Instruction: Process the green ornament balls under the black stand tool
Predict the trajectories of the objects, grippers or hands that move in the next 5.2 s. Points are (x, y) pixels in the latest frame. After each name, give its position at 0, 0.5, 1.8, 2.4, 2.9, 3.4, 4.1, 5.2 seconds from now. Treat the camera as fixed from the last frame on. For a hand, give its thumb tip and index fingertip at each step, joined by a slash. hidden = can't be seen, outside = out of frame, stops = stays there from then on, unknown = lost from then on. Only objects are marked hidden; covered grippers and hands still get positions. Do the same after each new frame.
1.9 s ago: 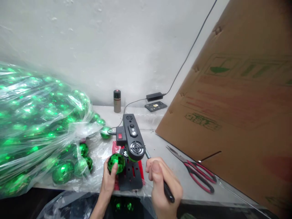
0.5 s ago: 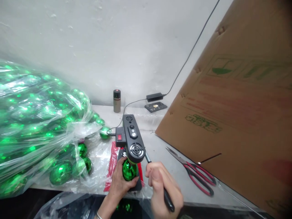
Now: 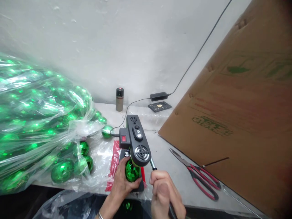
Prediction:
green faceted ornament ball: (133, 171) (133, 171) (133, 170) (132, 173) (126, 189) hidden hidden hidden
green faceted ornament ball: (107, 131) (107, 131) (107, 131) (107, 131) (107, 132) (109, 146) (113, 162) (132, 173)
black stand tool's lever handle: (164, 195) (163, 194) (159, 193) (169, 186) (165, 187) (162, 187) (166, 188) (168, 187)
left hand: (136, 177)/(128, 159) (136, 177)/(128, 159) (136, 174)/(127, 158) (135, 182)/(127, 163) (111, 137)/(105, 130) (111, 140)/(106, 137) (116, 157)/(109, 150) (135, 175)/(125, 158)
right hand: (160, 180)/(149, 194) (158, 179)/(150, 195) (156, 186)/(146, 199) (164, 170)/(155, 190) unknown

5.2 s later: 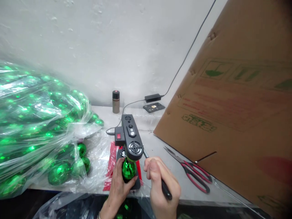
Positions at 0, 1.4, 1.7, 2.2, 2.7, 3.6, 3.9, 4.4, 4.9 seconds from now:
black stand tool's lever handle: (158, 176) (156, 185) (156, 185) (156, 185) (156, 184) (156, 185) (155, 185) (157, 183) (153, 178)
right hand: (152, 163)/(146, 178) (153, 172)/(145, 189) (154, 171)/(146, 189) (154, 171)/(145, 188) (153, 173)/(145, 188) (153, 174)/(144, 186) (151, 178)/(143, 190) (154, 169)/(146, 187) (151, 168)/(146, 183)

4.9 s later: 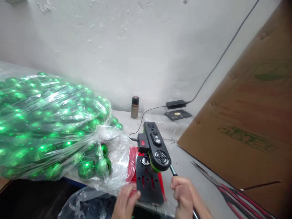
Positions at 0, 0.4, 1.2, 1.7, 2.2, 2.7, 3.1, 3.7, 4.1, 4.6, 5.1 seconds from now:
green faceted ornament ball: (104, 167) (103, 165) (130, 171) (144, 178) (150, 179) (151, 179) (151, 179) (150, 178) (150, 177) (150, 177) hidden
black stand tool's lever handle: (184, 195) (183, 196) (191, 196) (192, 194) (191, 197) (187, 203) (186, 202) (185, 200) (183, 199) (188, 195) (183, 197)
right hand: (181, 182)/(174, 199) (179, 183)/(174, 200) (182, 176)/(177, 196) (183, 175)/(178, 196) (184, 181)/(176, 198) (182, 189)/(173, 204) (182, 189)/(172, 205) (182, 190)/(171, 202) (180, 189)/(169, 201) (183, 180)/(173, 197) (177, 185)/(170, 198)

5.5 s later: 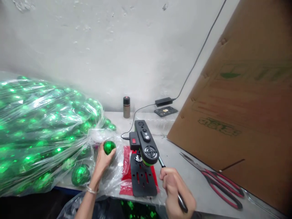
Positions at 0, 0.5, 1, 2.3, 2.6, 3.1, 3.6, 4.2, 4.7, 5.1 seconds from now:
green faceted ornament ball: (109, 147) (135, 171) (145, 174) (145, 175) (145, 175) (145, 175) (145, 174) hidden hidden hidden
green faceted ornament ball: hidden hidden hidden hidden hidden hidden hidden hidden (104, 145) (108, 157)
black stand tool's lever handle: (173, 186) (177, 182) (178, 184) (174, 190) (175, 191) (174, 189) (178, 180) (173, 187) stops
clear plastic bag of green ornaments: (48, 133) (48, 133) (48, 133) (48, 133) (48, 133) (48, 133) (48, 133) (49, 133) (54, 129) (72, 131)
left hand: (113, 148)/(107, 142) (138, 174)/(129, 161) (148, 180)/(137, 163) (148, 184)/(139, 165) (148, 183)/(139, 165) (148, 181)/(140, 164) (148, 181)/(139, 164) (108, 146)/(108, 144) (103, 132)/(104, 125) (110, 149)/(108, 143)
right hand: (168, 173)/(163, 186) (169, 165)/(165, 183) (170, 170)/(163, 184) (170, 179)/(162, 195) (171, 181)/(164, 196) (171, 182)/(164, 196) (173, 163)/(168, 187) (168, 175)/(163, 190) unknown

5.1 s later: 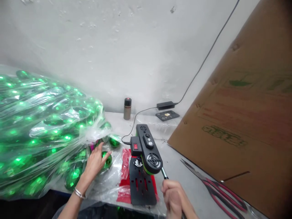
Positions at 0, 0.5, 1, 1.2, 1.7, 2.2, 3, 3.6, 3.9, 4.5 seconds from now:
green faceted ornament ball: (106, 160) (118, 165) (136, 179) (137, 180) (125, 178) (138, 180) (142, 181) stops
left hand: (108, 151)/(106, 144) (118, 161)/(118, 156) (139, 184)/(130, 166) (140, 187)/(131, 167) (124, 176)/(122, 169) (141, 185)/(132, 166) (145, 186)/(135, 168) stops

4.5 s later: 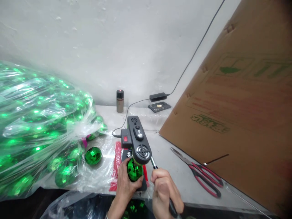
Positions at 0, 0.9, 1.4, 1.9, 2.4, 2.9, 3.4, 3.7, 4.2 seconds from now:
green faceted ornament ball: (93, 156) (93, 156) (93, 156) (101, 154) (125, 167) (134, 170) stops
black stand tool's lever handle: (164, 189) (165, 186) (164, 185) (165, 184) (168, 183) (168, 184) (164, 187) (164, 188) (161, 188)
left hand: (137, 174)/(129, 159) (138, 174)/(128, 158) (109, 175)/(103, 162) (104, 159)/(100, 145) (125, 166)/(120, 158) (136, 176)/(126, 160) stops
right hand: (160, 179)/(150, 189) (160, 173)/(152, 186) (158, 172)/(153, 188) (160, 171)/(155, 187) (160, 166)/(155, 185) (160, 169)/(155, 187) (160, 178)/(151, 190) (160, 179)/(151, 193) (159, 182)/(151, 196)

